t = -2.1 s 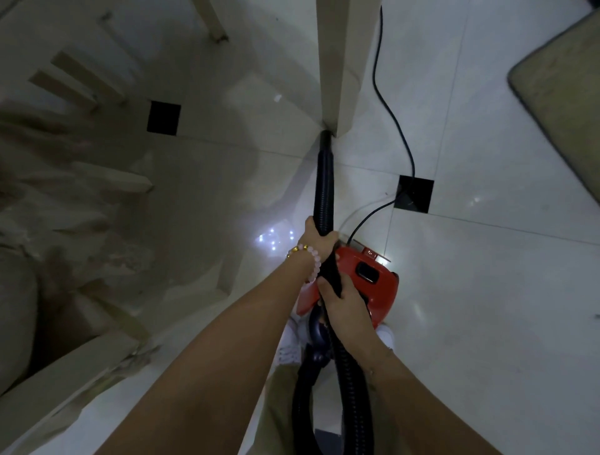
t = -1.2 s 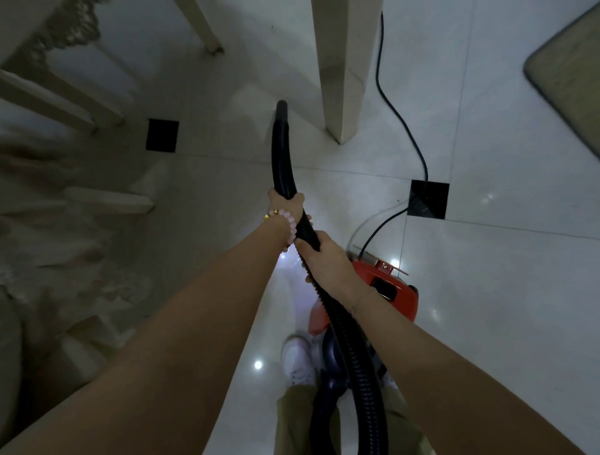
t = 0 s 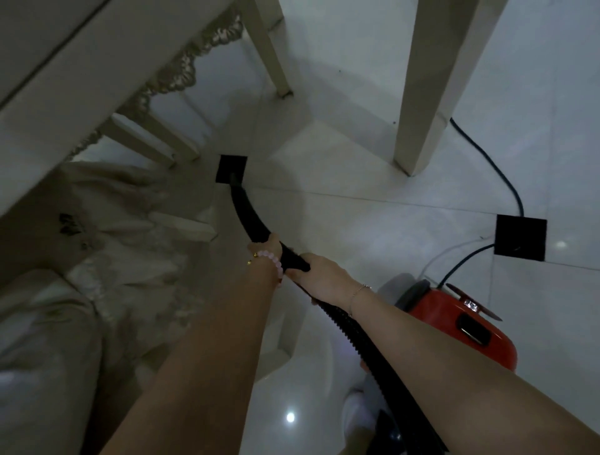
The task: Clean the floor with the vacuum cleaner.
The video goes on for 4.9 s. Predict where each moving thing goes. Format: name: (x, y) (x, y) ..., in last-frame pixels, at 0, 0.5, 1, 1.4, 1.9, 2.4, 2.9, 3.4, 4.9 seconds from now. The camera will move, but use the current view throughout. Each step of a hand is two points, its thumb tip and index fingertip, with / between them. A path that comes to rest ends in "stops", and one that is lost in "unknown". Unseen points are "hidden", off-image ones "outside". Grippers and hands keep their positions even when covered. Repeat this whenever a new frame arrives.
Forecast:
black ribbed vacuum hose: (333, 310) (344, 296) (353, 239) (350, 232) (344, 236) (354, 238) (350, 241) (350, 244) (355, 246)
right hand: (283, 265)/(289, 263) (316, 265)/(316, 260) (334, 208)/(334, 207) (329, 195)/(330, 196) (319, 205)/(320, 205) (333, 204)/(332, 206) (327, 208)/(326, 210) (327, 213)/(328, 215) (331, 206)/(332, 209)

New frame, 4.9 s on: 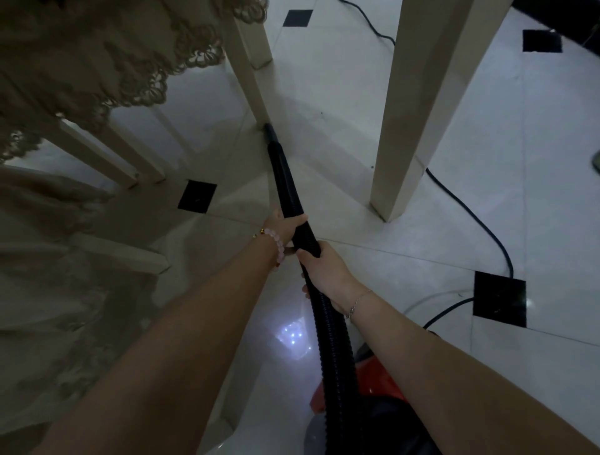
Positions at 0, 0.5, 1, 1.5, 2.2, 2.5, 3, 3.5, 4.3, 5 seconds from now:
black ribbed vacuum hose: (321, 296) (317, 300) (334, 354) (405, 442) outside outside outside (403, 388) (310, 411) (299, 416)
left hand: (307, 216)/(290, 210) (300, 222)/(287, 214) (317, 252)/(299, 239) (416, 358)/(367, 311) (429, 450)/(384, 396) outside outside (426, 399)/(442, 416) (315, 427)/(336, 450) (307, 435)/outside
right hand: (295, 246)/(297, 249) (288, 251)/(291, 253) (303, 289)/(306, 291) (390, 441)/(377, 432) outside (389, 447)/(375, 431) (346, 384)/(344, 379) (370, 276)/(371, 282) (302, 303)/(325, 297) (278, 310)/(290, 312)

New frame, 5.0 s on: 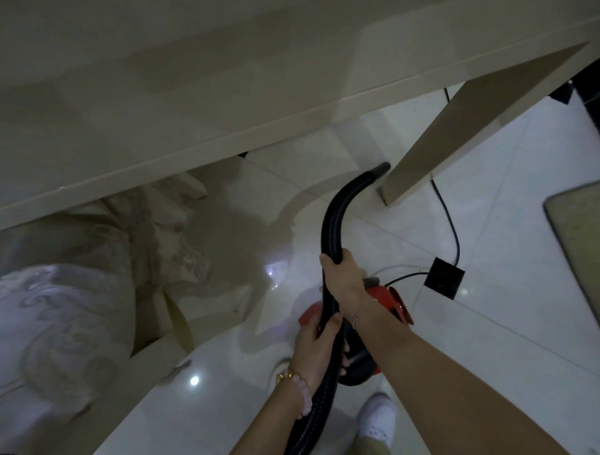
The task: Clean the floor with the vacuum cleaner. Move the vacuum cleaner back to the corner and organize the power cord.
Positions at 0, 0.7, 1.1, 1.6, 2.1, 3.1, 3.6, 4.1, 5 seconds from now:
red canister vacuum cleaner: (361, 338) (361, 338) (361, 338) (361, 338) (361, 338) (361, 338) (361, 338) (369, 328) outside
black ribbed vacuum hose: (331, 305) (358, 273) (353, 244) (365, 246) (420, 347) (483, 441) (490, 437) (498, 451) hidden
left hand: (341, 310)/(349, 322) (368, 250)/(367, 262) (361, 214)/(363, 229) (377, 246)/(372, 261) (432, 404)/(406, 389) (424, 356)/(419, 330) (392, 348)/(398, 317) (372, 356)/(361, 335) unknown
right hand: (324, 252)/(327, 254) (346, 205)/(348, 204) (343, 181)/(349, 181) (353, 207)/(353, 208) (416, 316)/(401, 320) (503, 400)/(481, 402) (499, 412)/(484, 419) (521, 418)/(485, 416) unknown

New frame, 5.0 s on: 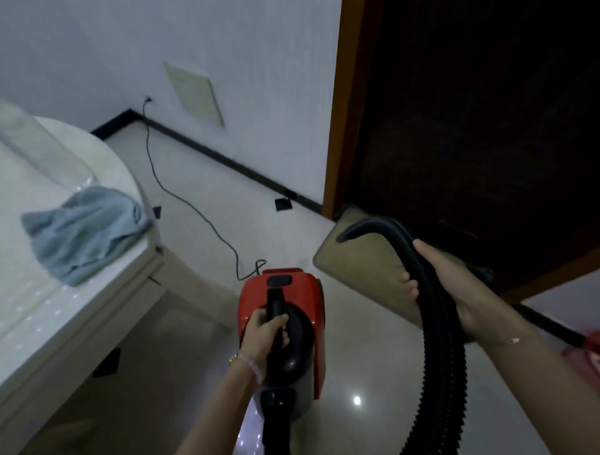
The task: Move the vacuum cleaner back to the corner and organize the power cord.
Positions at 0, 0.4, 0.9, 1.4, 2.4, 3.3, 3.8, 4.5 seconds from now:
red canister vacuum cleaner: (283, 333) (270, 215) (213, 147) (140, 122) (55, 60) (93, 95) (111, 109) (112, 115)
black ribbed vacuum hose: (439, 314) (397, 136) (306, 52) (200, 19) outside (102, 59) (113, 73) (112, 72)
left hand: (285, 325)/(277, 325) (269, 188)/(264, 188) (203, 119)/(199, 117) (120, 92)/(120, 90) (39, 36)/(38, 36) (91, 86)/(87, 86) (109, 102)/(105, 100) (109, 107)/(106, 107)
right hand: (409, 242)/(394, 266) (353, 82)/(344, 111) (272, 16)/(270, 39) outside/(162, 9) outside (94, 57)/(95, 62) (106, 71)/(108, 75) (107, 73)/(109, 75)

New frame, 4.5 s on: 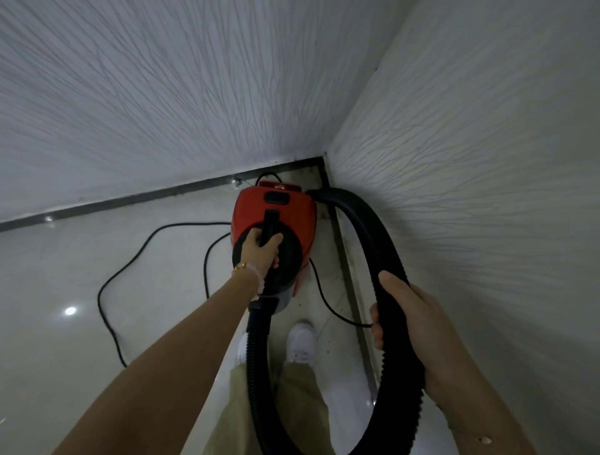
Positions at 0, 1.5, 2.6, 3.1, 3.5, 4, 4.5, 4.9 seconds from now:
red canister vacuum cleaner: (272, 241) (284, 223) (290, 225) stops
black ribbed vacuum hose: (398, 347) (438, 444) (450, 380) (457, 364) (447, 376) (437, 347) (432, 362) (408, 316)
left hand: (279, 235)/(273, 240) (297, 217)/(291, 226) (303, 233)/(296, 224) (307, 241)/(295, 227) (305, 246)/(293, 232) stops
right hand: (373, 270)/(370, 291) (404, 368)/(401, 385) (427, 312)/(426, 285) (434, 297)/(434, 260) (422, 297)/(418, 278) (407, 262)/(404, 245) (402, 289)/(398, 271) (369, 231)/(364, 228)

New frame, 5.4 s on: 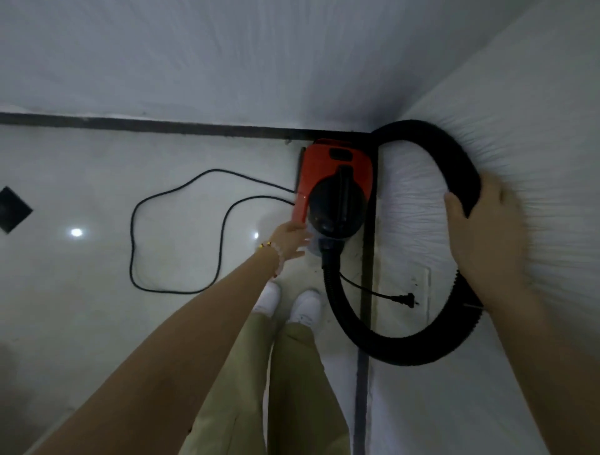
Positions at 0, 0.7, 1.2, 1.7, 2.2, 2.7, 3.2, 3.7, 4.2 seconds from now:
black ribbed vacuum hose: (466, 267) (486, 262) stops
black power cord: (134, 220) (134, 220) (98, 284) outside outside outside (38, 61) (210, 128) (318, 83)
left hand: (304, 237)/(308, 231) (151, 296)/(142, 293) (152, 275)/(155, 274) (51, 334)/(43, 344) (97, 290)/(103, 288) (21, 191)/(16, 196) outside (262, 111)/(277, 114) (338, 100)/(338, 94)
right hand: (449, 194)/(486, 171) (239, 265)/(242, 261) (232, 240)/(245, 242) (222, 278)/(217, 280) (186, 332)/(174, 331) (236, 255)/(225, 250) (262, 133)/(256, 131) (282, 164)/(295, 158) (321, 132)/(308, 131)

